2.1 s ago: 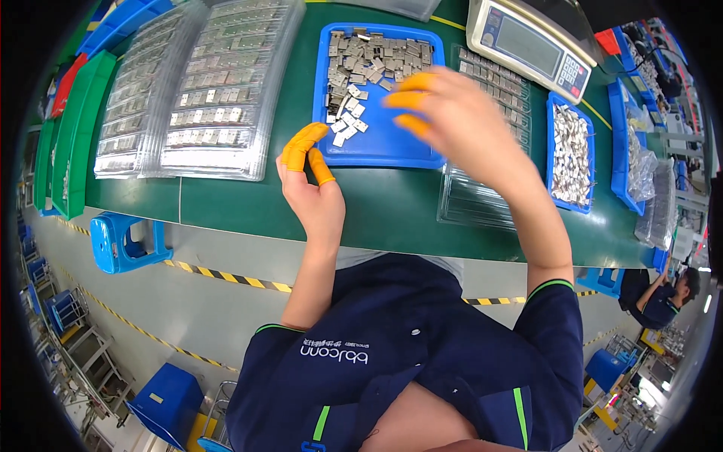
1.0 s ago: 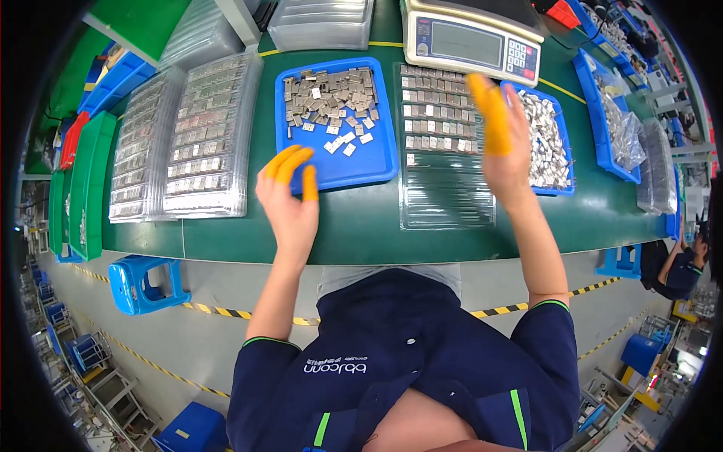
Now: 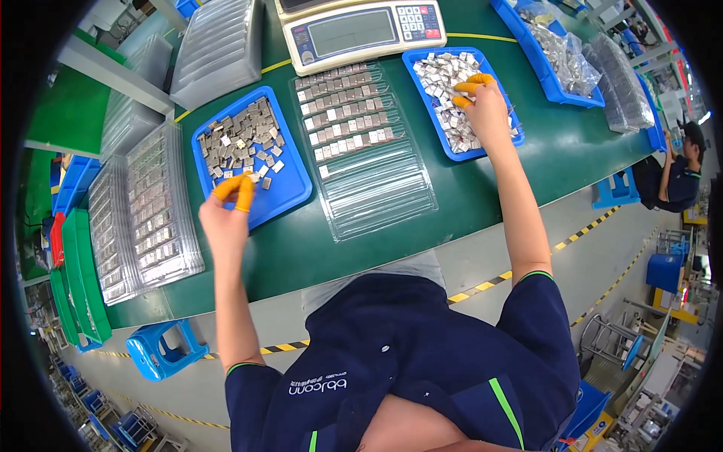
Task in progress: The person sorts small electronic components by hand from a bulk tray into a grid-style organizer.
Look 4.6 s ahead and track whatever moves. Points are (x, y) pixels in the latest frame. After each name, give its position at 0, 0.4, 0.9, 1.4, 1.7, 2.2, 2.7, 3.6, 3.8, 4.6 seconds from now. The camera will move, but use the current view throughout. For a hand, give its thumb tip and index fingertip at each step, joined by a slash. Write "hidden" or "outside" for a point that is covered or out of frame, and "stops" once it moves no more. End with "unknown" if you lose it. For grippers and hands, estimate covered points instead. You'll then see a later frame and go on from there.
small metal connector shell: (247, 179) (336, 174) (363, 190) (356, 191) (354, 207) (333, 197) (333, 168) stops
white connector insert: hidden (462, 90) (375, 176) (366, 185) (367, 210) hidden hidden hidden hidden hidden
small metal connector shell: hidden hidden hidden hidden hidden hidden hidden (253, 170) (288, 180) (344, 176)
white connector insert: hidden hidden hidden hidden hidden hidden hidden hidden (469, 89) (351, 170)
left hand: (253, 185)/(248, 182) (330, 184)/(327, 167) (362, 209)/(352, 183) (353, 205)/(346, 187) (348, 213)/(344, 195) (336, 213)/(330, 192) (245, 191)/(238, 181) (252, 181)/(245, 167) (281, 190)/(275, 173) (333, 189)/(329, 172)
right hand: (468, 97)/(470, 89) (462, 94)/(465, 79) (390, 178)/(388, 160) (379, 196)/(376, 179) (371, 215)/(365, 198) (347, 201)/(344, 188) (349, 171)/(340, 166) (463, 106)/(464, 100) (477, 97)/(481, 92) (365, 170)/(365, 146)

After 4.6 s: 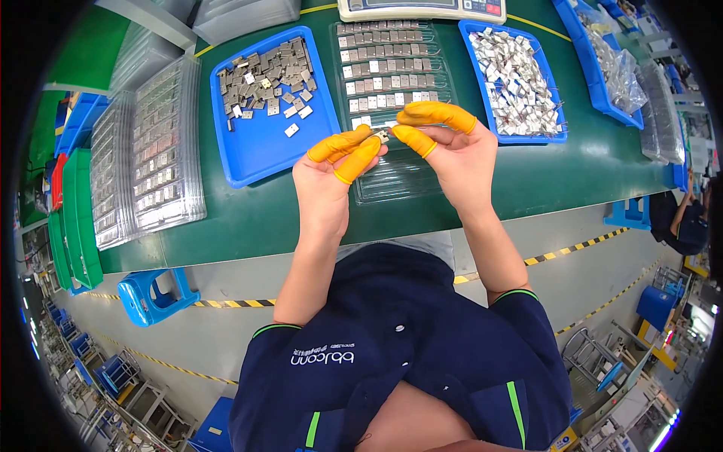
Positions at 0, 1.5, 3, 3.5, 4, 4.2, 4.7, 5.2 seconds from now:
small metal connector shell: (381, 136) (353, 175) (351, 161) (377, 121) stops
white connector insert: (391, 130) (359, 177) hidden hidden hidden hidden hidden hidden
small metal connector shell: (291, 130) (291, 130) (291, 130) (291, 130) (296, 117) (298, 111) (303, 98) (370, 109)
white connector insert: hidden hidden hidden hidden hidden hidden (491, 55) (398, 86)
left hand: (367, 147)/(363, 128) (341, 182)/(333, 164) (342, 163)/(355, 161) (256, 144)/(251, 136) (294, 132)/(286, 122) (289, 134)/(284, 122) (280, 118)/(296, 104) (354, 118)/(359, 99)
right hand: (407, 133)/(411, 107) (364, 189)/(363, 169) (372, 173)/(369, 160) (400, 129)/(395, 118) (515, 83)/(517, 72) (498, 82)/(501, 72) (497, 66)/(500, 54) (412, 89)/(404, 78)

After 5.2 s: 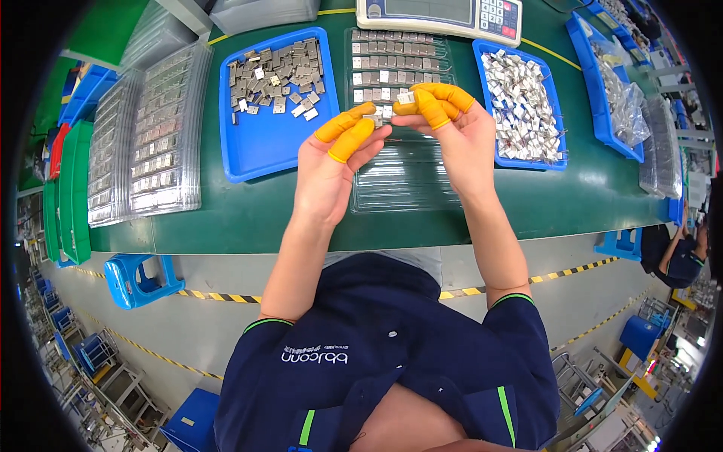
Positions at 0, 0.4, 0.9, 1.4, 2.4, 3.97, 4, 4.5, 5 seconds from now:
small metal connector shell: (375, 118) (381, 120) (386, 143) (390, 131) stops
white connector insert: (406, 98) (393, 116) (395, 145) hidden hidden hidden hidden hidden hidden
small metal connector shell: hidden hidden hidden hidden (300, 116) (377, 144) (376, 144) (399, 135) (405, 149)
white connector insert: hidden hidden hidden hidden hidden hidden hidden (415, 132) (418, 150)
left hand: (358, 126)/(365, 107) (374, 132)/(368, 114) (373, 152)/(377, 134) (333, 131)/(328, 110) (297, 120)/(288, 113) (363, 151)/(363, 131) (364, 151)/(363, 130) (390, 147)/(387, 126) (394, 157)/(391, 138)
right hand: (420, 103)/(413, 91) (406, 121)/(404, 108) (397, 148)/(389, 133) (406, 136)/(406, 123) (515, 106)/(520, 96) (514, 114)/(509, 102) (513, 115)/(510, 101) (431, 139)/(431, 120) (435, 158)/(434, 138)

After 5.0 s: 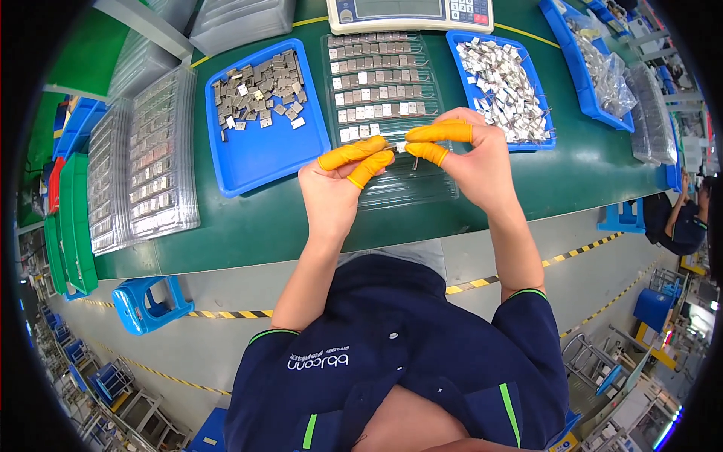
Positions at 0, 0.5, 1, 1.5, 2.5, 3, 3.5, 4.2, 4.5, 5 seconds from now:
small metal connector shell: (390, 147) (401, 179) (385, 130) stops
white connector insert: (402, 146) (407, 182) hidden hidden hidden hidden hidden hidden hidden hidden
small metal connector shell: (298, 123) (298, 123) (298, 123) (298, 123) (312, 114) (383, 131) (382, 143) (389, 184) (378, 161) (394, 128)
white connector insert: hidden hidden hidden hidden (497, 96) (398, 127) (394, 140) (394, 186) hidden hidden
left hand: (380, 156)/(375, 138) (386, 181)/(389, 164) (326, 164)/(314, 134) (278, 134)/(270, 122) (307, 119)/(309, 110) (373, 140)/(370, 122) (373, 151)/(369, 133) (380, 192)/(381, 175) (368, 177)/(366, 152) (263, 139)/(266, 127)
right hand: (420, 151)/(417, 132) (405, 185)/(405, 162) (403, 131)/(400, 121) (430, 114)/(429, 103) (506, 101)/(508, 92) (412, 132)/(412, 119) (409, 148)/(409, 137) (394, 191)/(389, 175) (389, 168)/(389, 154) (410, 133)/(404, 126)

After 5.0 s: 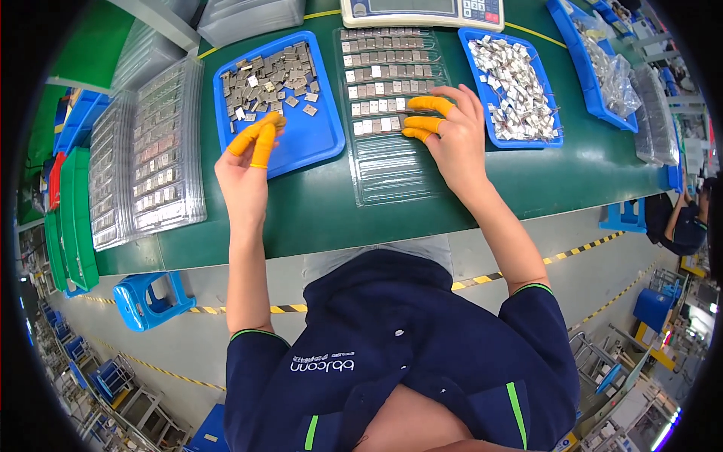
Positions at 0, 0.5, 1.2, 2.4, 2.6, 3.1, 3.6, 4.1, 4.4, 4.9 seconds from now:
small metal connector shell: (310, 110) (310, 110) (311, 119) (377, 125) (381, 127) (398, 166) (388, 165) (390, 162) (391, 159) hidden
white connector insert: hidden hidden (520, 82) (391, 136) (396, 136) (402, 174) (398, 176) (397, 167) (400, 154) hidden
left hand: (271, 132)/(274, 120) (307, 118)/(301, 104) (306, 129)/(305, 111) (368, 136)/(362, 118) (372, 142)/(367, 122) (382, 158)/(380, 126) (382, 172)/(377, 122) (387, 169)/(377, 120) (382, 161)/(378, 124) (381, 169)/(378, 159)
right hand: (420, 127)/(414, 120) (505, 115)/(497, 102) (523, 91)/(527, 82) (405, 149)/(407, 130) (408, 148)/(411, 130) (396, 187)/(389, 149) (393, 186)/(388, 136) (393, 174)/(391, 136) (401, 172)/(405, 130) (396, 171)/(388, 132)

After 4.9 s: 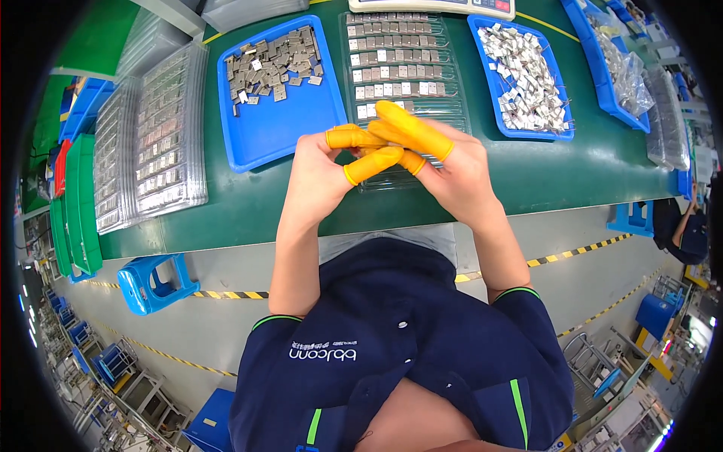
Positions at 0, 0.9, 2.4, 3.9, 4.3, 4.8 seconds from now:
left hand: (386, 153)/(384, 143) (312, 132)/(313, 119) (241, 228)/(243, 209) (380, 243)/(382, 228) (368, 165)/(372, 156) (367, 136)/(380, 154)
right hand: (401, 156)/(394, 115) (456, 140)/(464, 128) (379, 172)/(374, 141) (386, 240)/(384, 213) (401, 168)/(393, 143) (390, 158)/(392, 140)

